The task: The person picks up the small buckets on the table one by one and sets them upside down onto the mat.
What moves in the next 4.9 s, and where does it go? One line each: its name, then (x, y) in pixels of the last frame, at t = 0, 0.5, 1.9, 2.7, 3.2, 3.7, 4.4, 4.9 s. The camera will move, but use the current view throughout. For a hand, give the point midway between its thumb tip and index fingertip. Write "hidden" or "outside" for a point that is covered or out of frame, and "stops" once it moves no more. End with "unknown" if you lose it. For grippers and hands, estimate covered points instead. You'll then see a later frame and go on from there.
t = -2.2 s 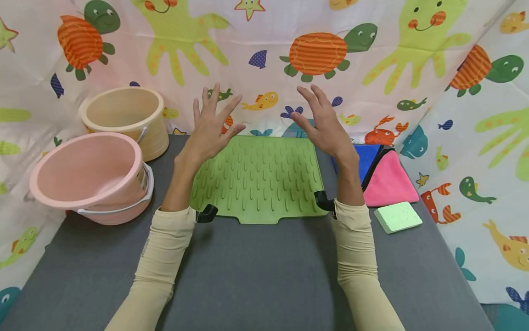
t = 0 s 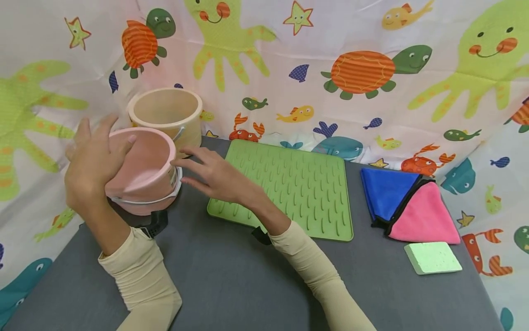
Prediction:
pink plastic bucket: (139, 171) (139, 171) (146, 173) (161, 160) (207, 139) (258, 128) (268, 123) (268, 116)
left hand: (130, 126) (117, 140) (115, 146) (126, 135) (165, 129) (205, 131) (226, 123) (226, 98)
right hand: (179, 174) (176, 177) (182, 187) (201, 174) (232, 156) (259, 142) (274, 125) (289, 121)

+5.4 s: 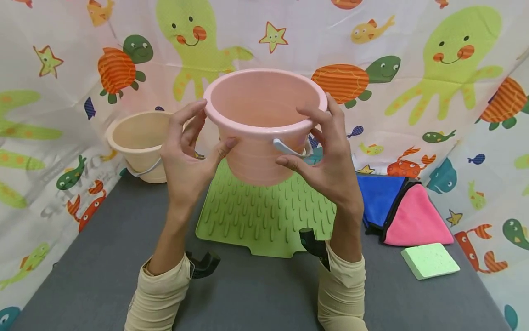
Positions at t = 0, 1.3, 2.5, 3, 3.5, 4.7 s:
pink plastic bucket: (264, 126) (260, 120) (240, 108) (244, 95) (252, 100) (250, 114)
left hand: (225, 121) (232, 125) (206, 116) (205, 114) (221, 122) (223, 128)
right hand: (290, 132) (303, 122) (286, 138) (285, 138) (291, 135) (291, 123)

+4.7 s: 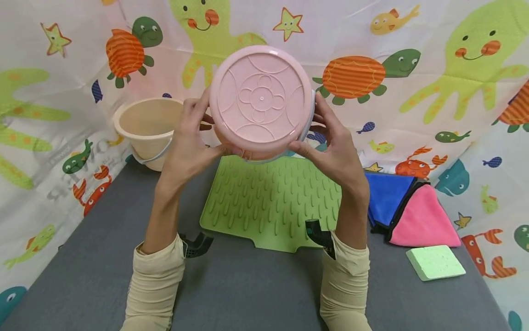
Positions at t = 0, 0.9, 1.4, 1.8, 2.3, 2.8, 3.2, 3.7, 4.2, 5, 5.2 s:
pink plastic bucket: (262, 104) (258, 123) (255, 141) (252, 152) (245, 164) stops
left hand: (234, 117) (240, 122) (238, 138) (236, 149) (229, 159) (230, 155) (231, 154) (226, 151) (192, 134) (164, 140) (164, 144)
right hand: (305, 116) (293, 120) (282, 137) (276, 149) (270, 163) (271, 157) (268, 152) (268, 152) (266, 152) (256, 169) (257, 169)

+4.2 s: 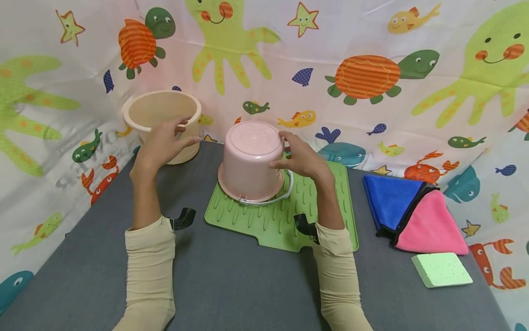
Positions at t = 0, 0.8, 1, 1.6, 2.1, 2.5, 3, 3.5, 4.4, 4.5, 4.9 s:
cream plastic bucket: (164, 126) (165, 127) (165, 130) (165, 140) (167, 155) (170, 163) (170, 169) (171, 170) (169, 175) (168, 174) (175, 156)
left hand: (201, 128) (173, 133) (172, 137) (169, 152) (163, 173) (161, 179) (167, 190) (163, 182) (154, 180) (152, 180) (146, 171)
right hand: (275, 149) (263, 166) stops

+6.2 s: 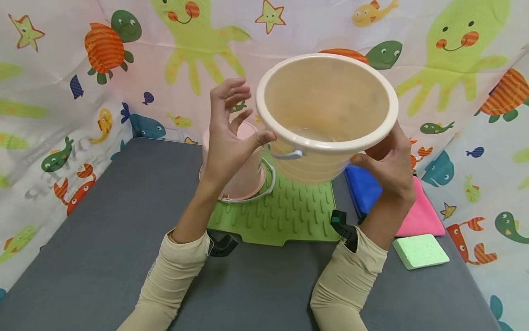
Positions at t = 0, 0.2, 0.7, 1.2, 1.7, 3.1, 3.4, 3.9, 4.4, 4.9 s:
cream plastic bucket: (324, 118) (338, 114) (344, 116) (338, 120) (346, 113) (327, 69) (326, 60) (317, 88) (319, 115) (309, 130)
left hand: (262, 109) (278, 111) (276, 116) (279, 122) (302, 120) (286, 113) (285, 116) (289, 111) (293, 120) (289, 132)
right hand: (358, 132) (374, 129) (383, 138) (375, 128) (377, 132) (353, 113) (354, 114) (357, 105) (346, 111) (336, 132)

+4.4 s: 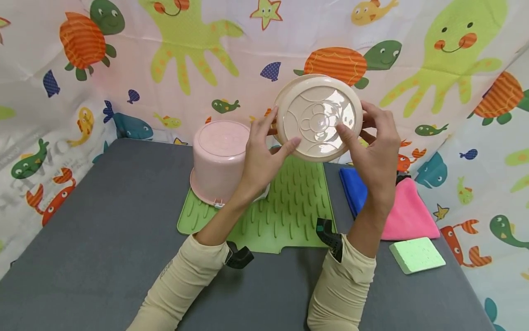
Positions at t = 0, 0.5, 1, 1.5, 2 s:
cream plastic bucket: (318, 118) (306, 133) (310, 142) (306, 172) (303, 173)
left hand: (290, 123) (286, 134) (289, 134) (293, 144) (292, 147)
right hand: (347, 114) (334, 135) (339, 137) (332, 151) (331, 155)

